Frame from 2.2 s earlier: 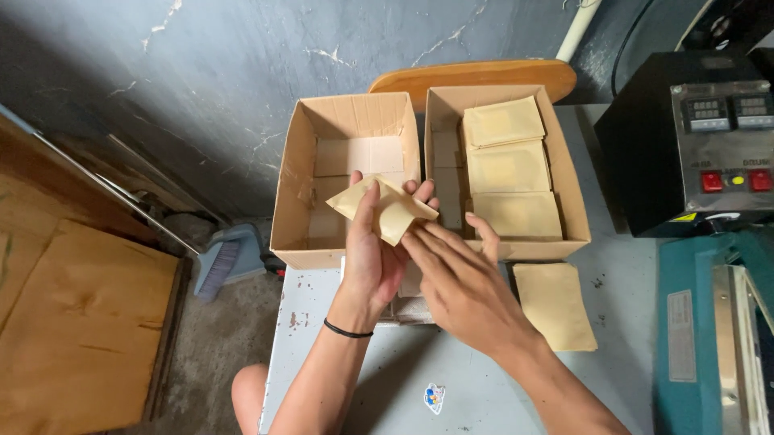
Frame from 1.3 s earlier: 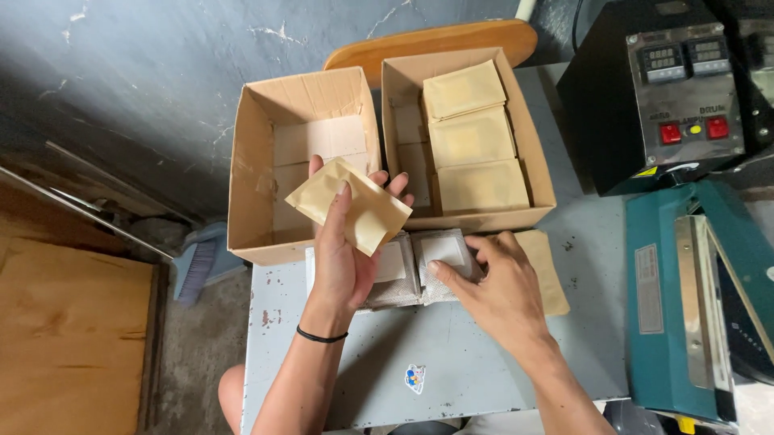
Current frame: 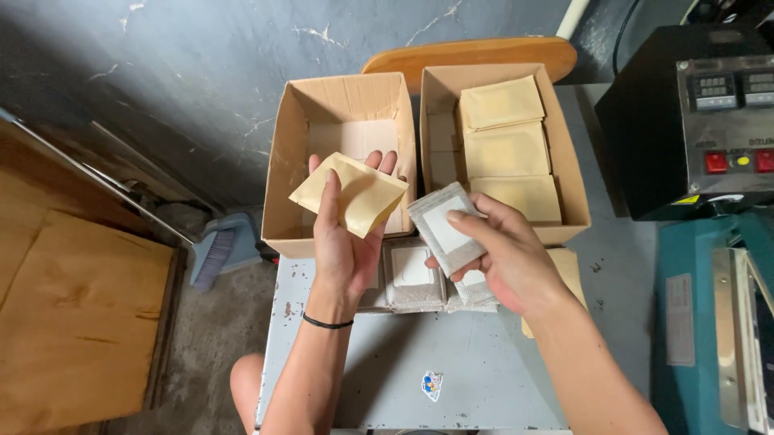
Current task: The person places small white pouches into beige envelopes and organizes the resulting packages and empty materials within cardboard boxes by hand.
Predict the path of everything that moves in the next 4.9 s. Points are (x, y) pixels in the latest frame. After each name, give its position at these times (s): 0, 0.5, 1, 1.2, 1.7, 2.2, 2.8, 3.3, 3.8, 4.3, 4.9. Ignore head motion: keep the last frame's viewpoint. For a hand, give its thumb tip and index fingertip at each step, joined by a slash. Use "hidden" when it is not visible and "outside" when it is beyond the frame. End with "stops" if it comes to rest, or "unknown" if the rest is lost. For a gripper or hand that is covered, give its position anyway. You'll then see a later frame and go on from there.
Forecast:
beige paper envelope: (348, 193) (335, 190) (345, 190) (352, 192) (356, 192) (358, 194) (363, 196) (366, 198) (371, 199) (373, 200) (357, 202)
small white pouch: (447, 228) (434, 226) (432, 235) (432, 239) (428, 243) (426, 245) (428, 253) (427, 259) (428, 260) (424, 255) (412, 228)
left hand: (330, 173)/(314, 153) (310, 172)/(295, 153) (324, 174)/(300, 146) (331, 175)/(306, 145) (340, 172)/(345, 141) (341, 176)/(317, 147) (340, 171)/(374, 139) (351, 183)/(335, 137) (352, 186)/(353, 133) (369, 193)/(339, 136) (367, 191)/(405, 169)
right hand: (447, 216)/(439, 210) (428, 216)/(421, 205) (425, 225)/(416, 217) (425, 225)/(413, 221) (419, 228)/(407, 228) (418, 231)/(407, 231) (423, 217)/(408, 234) (417, 244)/(412, 253) (416, 251)/(418, 256) (411, 244)/(408, 241) (415, 226)/(396, 216)

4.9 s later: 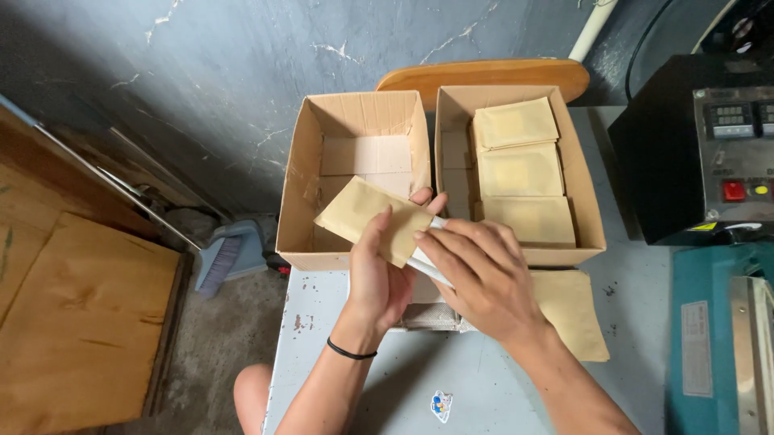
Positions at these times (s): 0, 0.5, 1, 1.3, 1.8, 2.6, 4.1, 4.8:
beige paper envelope: (375, 220) (376, 219) (376, 219) (379, 221) (375, 229) (378, 225) (436, 201) (443, 200)
small white pouch: (432, 250) (426, 254) (412, 257) (406, 262) (395, 268) (392, 263) hidden hidden
left hand: (386, 210)/(423, 189) (348, 195)/(345, 177) (348, 198)/(344, 170) (353, 199)/(355, 172) (344, 201)/(353, 176) (356, 197)/(366, 174) (442, 227)/(444, 219) (458, 241)/(446, 239)
right hand: (434, 248)/(417, 238) (450, 265)/(433, 264) (437, 254)/(420, 264) (428, 251)/(416, 258) (414, 268)/(400, 264) (413, 255)/(397, 251) (465, 233)/(468, 253) (468, 233)/(471, 259)

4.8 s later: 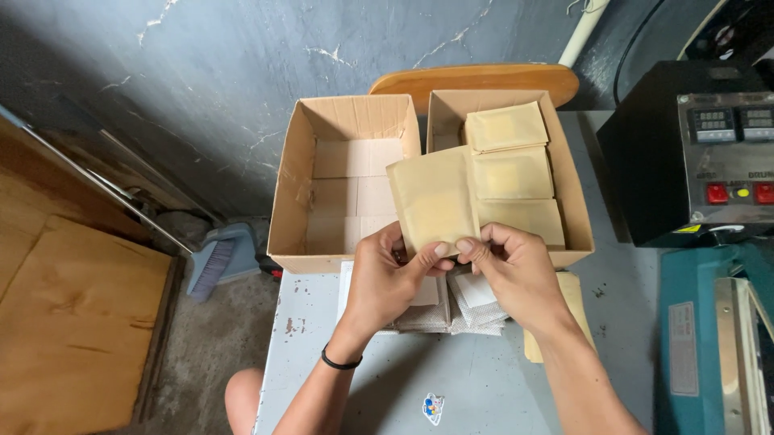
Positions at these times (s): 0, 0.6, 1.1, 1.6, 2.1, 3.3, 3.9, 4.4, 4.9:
beige paper envelope: (434, 202) (438, 212) (441, 211) (443, 215) (443, 232) (518, 222) (515, 221) (520, 224) (535, 223)
left hand: (449, 243)/(437, 241) (453, 247)/(448, 246) (448, 248)/(449, 257) (460, 249)/(454, 247) (466, 249)/(453, 236) (472, 218)/(469, 212) (482, 226)/(477, 231) (490, 216)/(487, 221) (566, 385)/(565, 374)
right hand: (459, 235)/(463, 261) (467, 245)/(476, 269) (467, 240)/(477, 268) (467, 251)/(476, 260) (471, 229)/(479, 240) (569, 222)/(580, 191) (543, 231)/(533, 221) (547, 223)/(544, 221) (561, 340)/(558, 314)

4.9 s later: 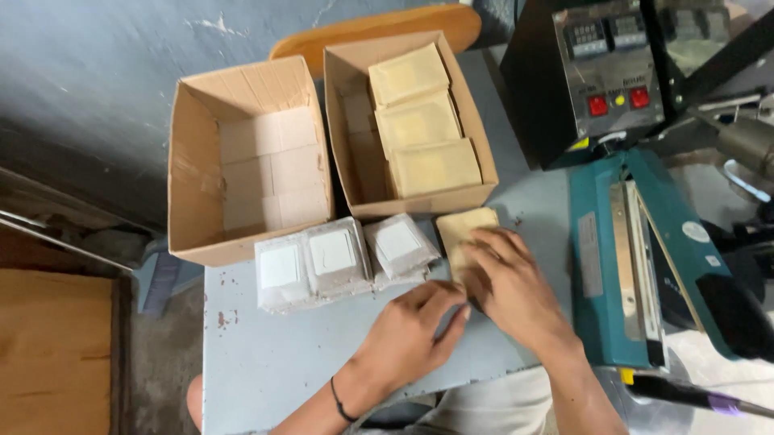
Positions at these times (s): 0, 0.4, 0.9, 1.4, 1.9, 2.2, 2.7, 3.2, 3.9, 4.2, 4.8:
beige paper envelope: (472, 242) (472, 242) (478, 258) (477, 231) (333, 183) (318, 179) (302, 164) (295, 171) (299, 171) (297, 171) (287, 172)
left hand: (463, 311)/(462, 302) (463, 311)/(459, 290) (462, 314)/(460, 293) (419, 259)/(368, 198) (268, 169)/(286, 188) (252, 174)/(266, 193) (328, 217)/(316, 192) (312, 218)/(314, 208) (316, 220)/(313, 212) (309, 213)/(315, 209) (311, 215)/(315, 212)
right hand: (469, 271)/(465, 248) (478, 310)/(475, 263) (482, 309)/(486, 299) (533, 251)/(537, 254) (375, 185)/(392, 194) (353, 169)/(375, 185) (332, 204)/(323, 193) (328, 209)/(316, 194) (329, 208)/(321, 196) (327, 207)/(316, 194) (334, 199)/(323, 189)

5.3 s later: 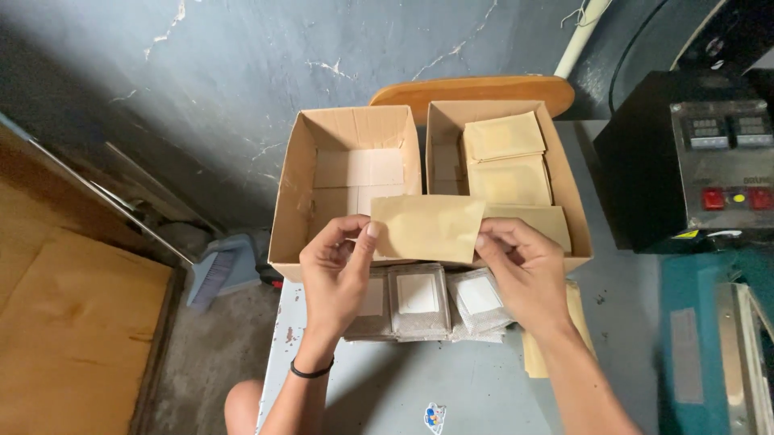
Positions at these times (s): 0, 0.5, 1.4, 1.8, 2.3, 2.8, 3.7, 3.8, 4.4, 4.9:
beige paper envelope: (427, 228) (428, 240) (431, 214) (396, 227) (393, 231) (390, 231) (389, 226) (390, 228) (391, 240) (393, 240)
left hand: (375, 227)/(378, 226) (376, 227)/(381, 231) (369, 214)/(374, 196) (351, 198)/(369, 178) (335, 203)/(361, 182) (328, 204)/(360, 179) (369, 199)/(365, 177) (374, 201)/(367, 178) (375, 213)/(363, 188) (379, 214)/(367, 188)
right hand: (480, 238)/(476, 231) (473, 241)/(480, 261) (473, 235)/(469, 250) (434, 252)/(427, 252) (431, 266)/(419, 264) (409, 279)/(421, 276) (425, 284)/(409, 275) (433, 280)/(414, 269) (494, 293)/(518, 284) (470, 313)/(507, 277)

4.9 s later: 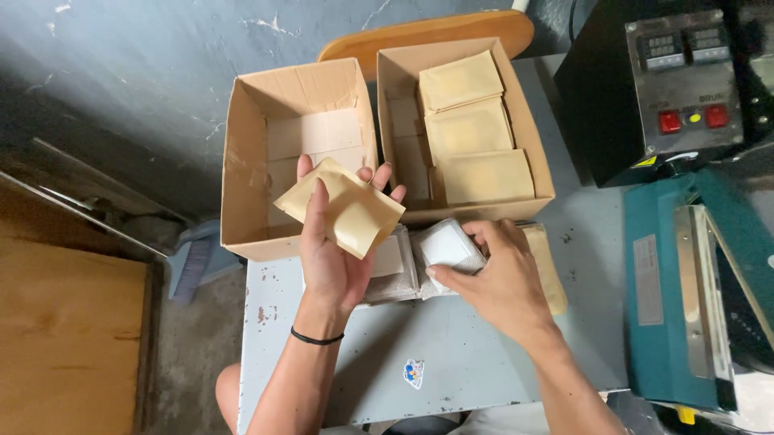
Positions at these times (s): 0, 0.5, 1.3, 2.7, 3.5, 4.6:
beige paper envelope: (340, 207) (319, 200) (300, 195) (313, 199) (324, 201) (307, 198)
small white pouch: (449, 250) (453, 230) (393, 233) (384, 246) (387, 260) (358, 226)
left hand: (317, 181)/(307, 154) (282, 177)/(281, 156) (263, 176)/(253, 147) (283, 176)/(263, 146) (287, 180)/(284, 134) (304, 187)/(344, 159)
right hand: (431, 271)/(467, 230) (449, 226)/(448, 213) (384, 233)/(379, 225) (365, 245)/(363, 241) (372, 257)/(367, 229) (382, 222)/(349, 219)

